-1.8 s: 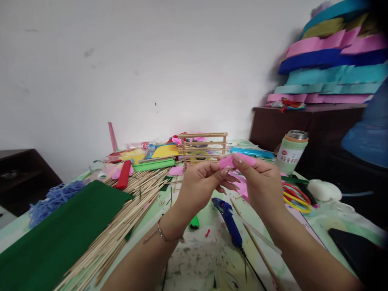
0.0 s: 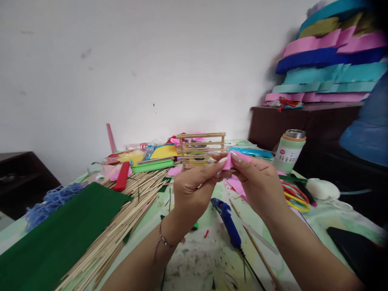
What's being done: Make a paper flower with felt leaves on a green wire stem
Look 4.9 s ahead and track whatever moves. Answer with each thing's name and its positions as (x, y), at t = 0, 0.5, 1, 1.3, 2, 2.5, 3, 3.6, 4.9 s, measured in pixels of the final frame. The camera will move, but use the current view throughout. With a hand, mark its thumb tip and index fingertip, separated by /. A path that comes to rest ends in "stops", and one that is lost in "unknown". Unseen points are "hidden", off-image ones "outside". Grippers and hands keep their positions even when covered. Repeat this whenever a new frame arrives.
folded pink paper piece: (233, 159) (232, 159) (231, 162) (235, 164) (231, 166) (226, 174) (228, 173) (230, 161) (230, 166)
left hand: (221, 174)/(229, 162) (219, 174)/(233, 168) (219, 174)/(236, 172) (221, 181)/(237, 183) (224, 176)/(227, 186) (227, 178)/(226, 186) (226, 178)/(225, 182) (227, 171)/(230, 184) (231, 175)/(232, 187)
right hand: (230, 155)/(221, 159) (231, 155)/(219, 159) (231, 155)/(220, 164) (229, 156)/(222, 160) (221, 162)/(219, 170) (223, 161)/(221, 166) (226, 162)/(223, 160) (245, 145)/(233, 158) (227, 167)/(234, 174)

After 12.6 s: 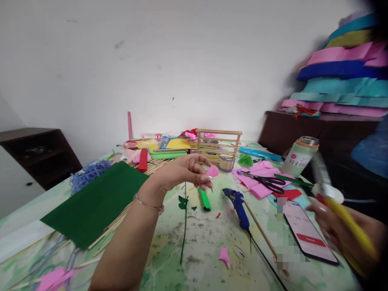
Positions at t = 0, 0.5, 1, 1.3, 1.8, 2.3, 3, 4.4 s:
folded pink paper piece: (212, 171) (230, 178) (217, 193) (214, 218) (217, 225) (216, 221) (213, 215) (214, 214)
left hand: (213, 180)/(211, 167) (236, 187)/(231, 183) (222, 196)/(215, 207) (216, 220)/(209, 233) (223, 235)/(217, 226) (219, 222)/(217, 231) (214, 212)/(210, 219) (218, 224)/(214, 225)

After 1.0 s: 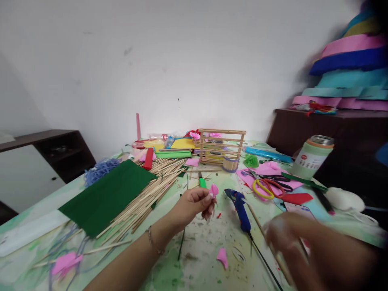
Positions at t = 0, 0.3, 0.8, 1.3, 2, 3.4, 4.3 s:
folded pink paper piece: (213, 191) (210, 216) (214, 223) (214, 220) (210, 213) (212, 212) (211, 220)
left hand: (217, 194)/(211, 205) (211, 218)/(205, 231) (219, 233)/(214, 224) (215, 220)/(213, 230) (211, 210)/(208, 217) (215, 223)/(211, 223) (213, 221)/(214, 222)
right hand: (268, 214)/(264, 226) (211, 215)/(212, 226) (218, 220)/(216, 229) (221, 218)/(216, 223) (215, 214)/(216, 214) (215, 220)/(216, 229) (212, 228)/(217, 236)

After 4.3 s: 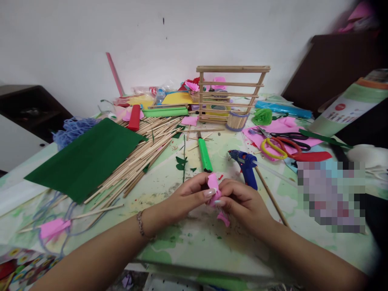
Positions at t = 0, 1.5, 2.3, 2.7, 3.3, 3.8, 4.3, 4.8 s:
folded pink paper piece: (213, 188) (216, 172) (217, 182) (217, 179) (214, 182) (216, 180) (215, 176) (216, 181)
left hand: (218, 192)/(217, 190) (197, 165)/(207, 167) (213, 179)/(209, 169) (212, 182)/(210, 168) (216, 181)/(213, 176) (215, 174)/(207, 178) (217, 182)/(212, 175) (216, 187)/(217, 179)
right hand: (215, 197)/(220, 205) (222, 180)/(221, 192) (220, 182)/(216, 178) (219, 183)/(214, 180) (217, 194)/(212, 198) (217, 185)/(209, 178) (218, 185)/(212, 178) (219, 178)/(211, 177)

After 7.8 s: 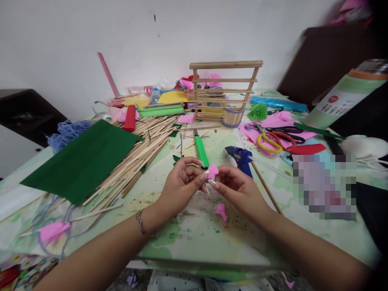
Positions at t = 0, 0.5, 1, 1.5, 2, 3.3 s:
folded pink paper piece: (212, 171) (215, 174) (211, 171) (216, 175) (217, 177) (197, 160)
left hand: (212, 175)/(201, 166) (216, 178)/(206, 173) (205, 176)/(199, 172) (213, 180)/(203, 176) (222, 185)/(214, 199) (201, 166)/(204, 179)
right hand: (213, 182)/(212, 174) (216, 181)/(209, 179) (212, 182)/(207, 179) (213, 177)/(211, 182) (216, 176)/(216, 185) unknown

